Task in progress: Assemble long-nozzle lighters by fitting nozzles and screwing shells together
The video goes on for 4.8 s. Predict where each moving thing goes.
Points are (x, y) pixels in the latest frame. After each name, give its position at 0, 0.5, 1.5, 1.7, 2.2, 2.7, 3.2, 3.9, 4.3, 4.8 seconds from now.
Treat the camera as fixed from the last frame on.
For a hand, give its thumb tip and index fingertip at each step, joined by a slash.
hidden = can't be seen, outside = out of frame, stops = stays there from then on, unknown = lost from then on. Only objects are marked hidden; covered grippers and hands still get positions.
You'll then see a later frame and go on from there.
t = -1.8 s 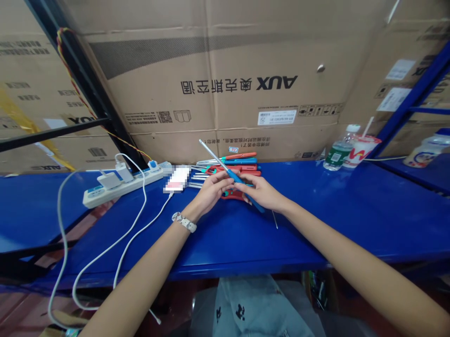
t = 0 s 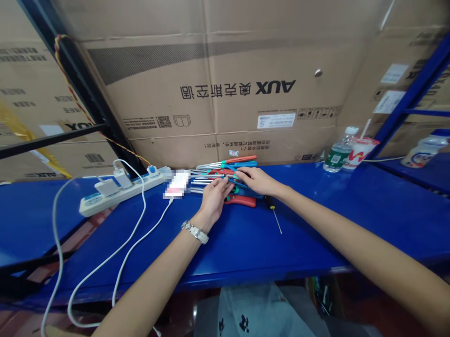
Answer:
blue long-nozzle lighter: (237, 183) (238, 186) (232, 178) (232, 179) (232, 182) (244, 191) stops
blue lighter shell half: hidden hidden (235, 163) (235, 163) (241, 164) (247, 177) (279, 168) (275, 164) (268, 166) (276, 167)
left hand: (230, 177)/(227, 181) (228, 175)/(223, 183) (208, 170)/(210, 172) (208, 170)/(210, 172) (213, 169)/(214, 172) (238, 172)/(235, 173) (266, 167)/(266, 165) (265, 168)/(266, 170) (248, 173)/(251, 175) (230, 208)/(231, 201)
right hand: (234, 173)/(231, 179) (233, 172)/(224, 167) (233, 166)/(224, 162) (240, 174)/(226, 163) (239, 169)/(230, 163) (239, 184)/(231, 173) (281, 179)/(271, 170) (285, 172)/(275, 169) (269, 167)/(266, 165) (249, 201)/(250, 198)

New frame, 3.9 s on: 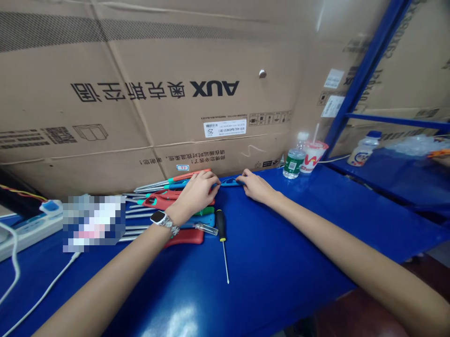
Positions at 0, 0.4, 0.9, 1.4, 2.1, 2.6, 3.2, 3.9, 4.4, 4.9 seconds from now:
red long-nozzle lighter: (181, 237) (181, 237) (177, 241) (178, 249) (183, 252) (176, 266) (162, 272) (158, 275) (135, 308) (135, 308)
black and yellow screwdriver: (222, 237) (222, 237) (222, 237) (222, 237) (224, 233) (201, 222) (182, 220) (166, 231) (161, 236) (166, 238)
left hand: (219, 187)/(220, 189) (193, 199)/(198, 200) (168, 253)/(171, 241) (160, 258)/(174, 247) (189, 264)/(191, 246) (193, 274)/(190, 254) (184, 273)/(183, 262) (184, 274)/(183, 264) (152, 223)/(175, 204) (171, 223)/(175, 210)
right hand: (246, 185)/(235, 183) (228, 182)/(225, 179) (194, 239)/(196, 233) (201, 228)/(196, 226) (219, 224)/(224, 217) (192, 212)/(206, 189) (171, 223)/(186, 195) (156, 248)/(172, 234) (161, 248)/(162, 243) (149, 257)/(175, 240)

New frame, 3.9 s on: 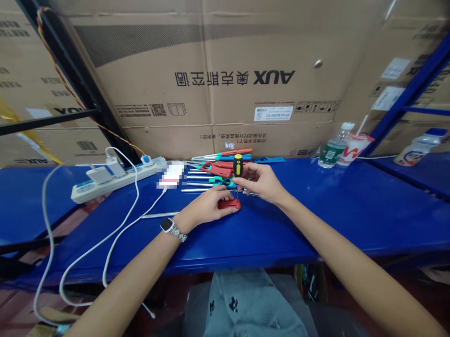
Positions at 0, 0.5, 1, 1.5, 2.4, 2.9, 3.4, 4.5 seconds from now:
red long-nozzle lighter: (224, 204) (218, 212) stops
left hand: (239, 209)/(234, 206) (238, 160)/(245, 156) (248, 163)/(245, 160) (243, 158)/(239, 162) (238, 175)/(236, 175) (239, 177)/(237, 177) (240, 176)/(240, 176) (157, 197)/(166, 188)
right hand: (231, 181)/(236, 179) (234, 182)/(230, 183) (228, 185)/(238, 183) (227, 184)/(233, 182) (228, 169)/(227, 166) (221, 167)/(222, 169) (240, 177)/(242, 172) (231, 181)/(232, 185)

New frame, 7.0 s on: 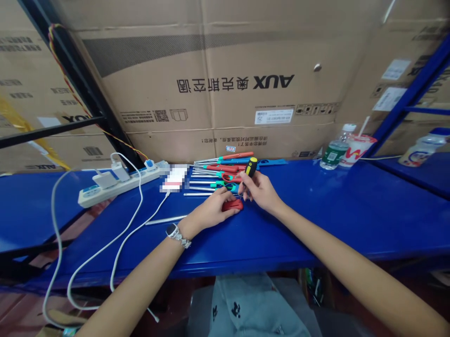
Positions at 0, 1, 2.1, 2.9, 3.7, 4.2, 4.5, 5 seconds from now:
black and yellow screwdriver: (250, 174) (238, 176) (237, 172) (240, 175) (241, 174) (240, 173) (240, 170) (239, 170)
left hand: (239, 209)/(235, 206) (237, 181)/(238, 172) (250, 164)/(237, 165) (244, 162)/(245, 163) (245, 160)/(245, 159) (245, 160)/(246, 157) (252, 165)/(240, 158) (249, 162)/(243, 160)
right hand: (238, 175)/(240, 182) (232, 185)/(231, 186) (229, 182)/(242, 183) (232, 184)/(235, 185) (231, 183)/(243, 185) (231, 184)/(241, 184) (230, 182)/(240, 180) (230, 183)/(240, 184)

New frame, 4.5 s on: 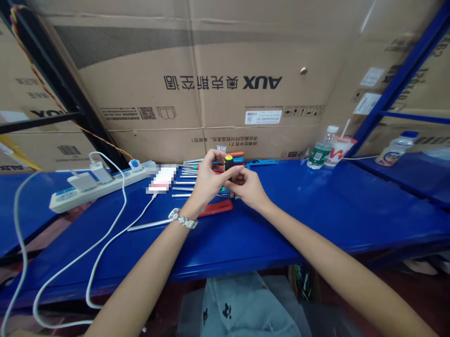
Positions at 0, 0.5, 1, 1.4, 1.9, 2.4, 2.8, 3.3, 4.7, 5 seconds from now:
red long-nozzle lighter: (212, 209) (212, 209) (212, 209) (212, 209) (212, 209) (212, 209) (212, 209) (212, 209) (222, 207) (222, 206)
black and yellow screwdriver: (229, 169) (228, 169) (230, 172) (230, 173) (228, 174) (229, 177) (229, 176) (235, 174) (253, 182) (253, 182)
left hand: (241, 165)/(230, 158) (238, 162)/(232, 160) (231, 160)/(232, 157) (233, 162)/(231, 158) (230, 162)/(230, 160) (234, 164)/(234, 169) (233, 163)/(233, 164) (220, 168)/(218, 170) (232, 199)/(232, 202) (234, 196)/(233, 199)
right hand: (219, 182)/(230, 180) (219, 183)/(229, 184) (220, 183)/(228, 185) (219, 184)/(231, 184) (221, 184)/(227, 187) (221, 187)/(225, 187) (222, 188)/(225, 189) (227, 183)/(227, 182) (230, 210)/(230, 200) (228, 208)/(230, 199)

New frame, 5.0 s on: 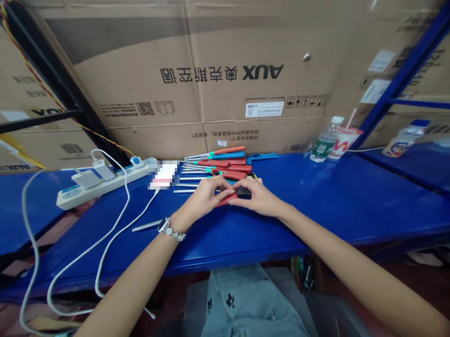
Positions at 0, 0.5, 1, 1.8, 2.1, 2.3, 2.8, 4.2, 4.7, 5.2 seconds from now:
red long-nozzle lighter: (222, 200) (224, 193) (231, 192) (246, 207) (237, 194) (233, 187) (224, 168) (236, 207) stops
left hand: (235, 191)/(234, 193) (236, 184)/(234, 188) (236, 192)/(233, 198) (226, 179)/(221, 190) (211, 195)/(210, 198) (212, 195)/(212, 192) (207, 157)/(208, 165) (214, 164)/(215, 174) (217, 167)/(217, 176) (217, 168)/(217, 173)
right hand: (229, 203)/(231, 194) (231, 199)/(231, 189) (232, 202)/(237, 187) (231, 175)/(229, 176) (228, 165)/(223, 166) (236, 157)/(233, 158) (239, 161)/(241, 168) (212, 178)/(217, 192) (217, 170)/(217, 188) (217, 177)/(217, 188)

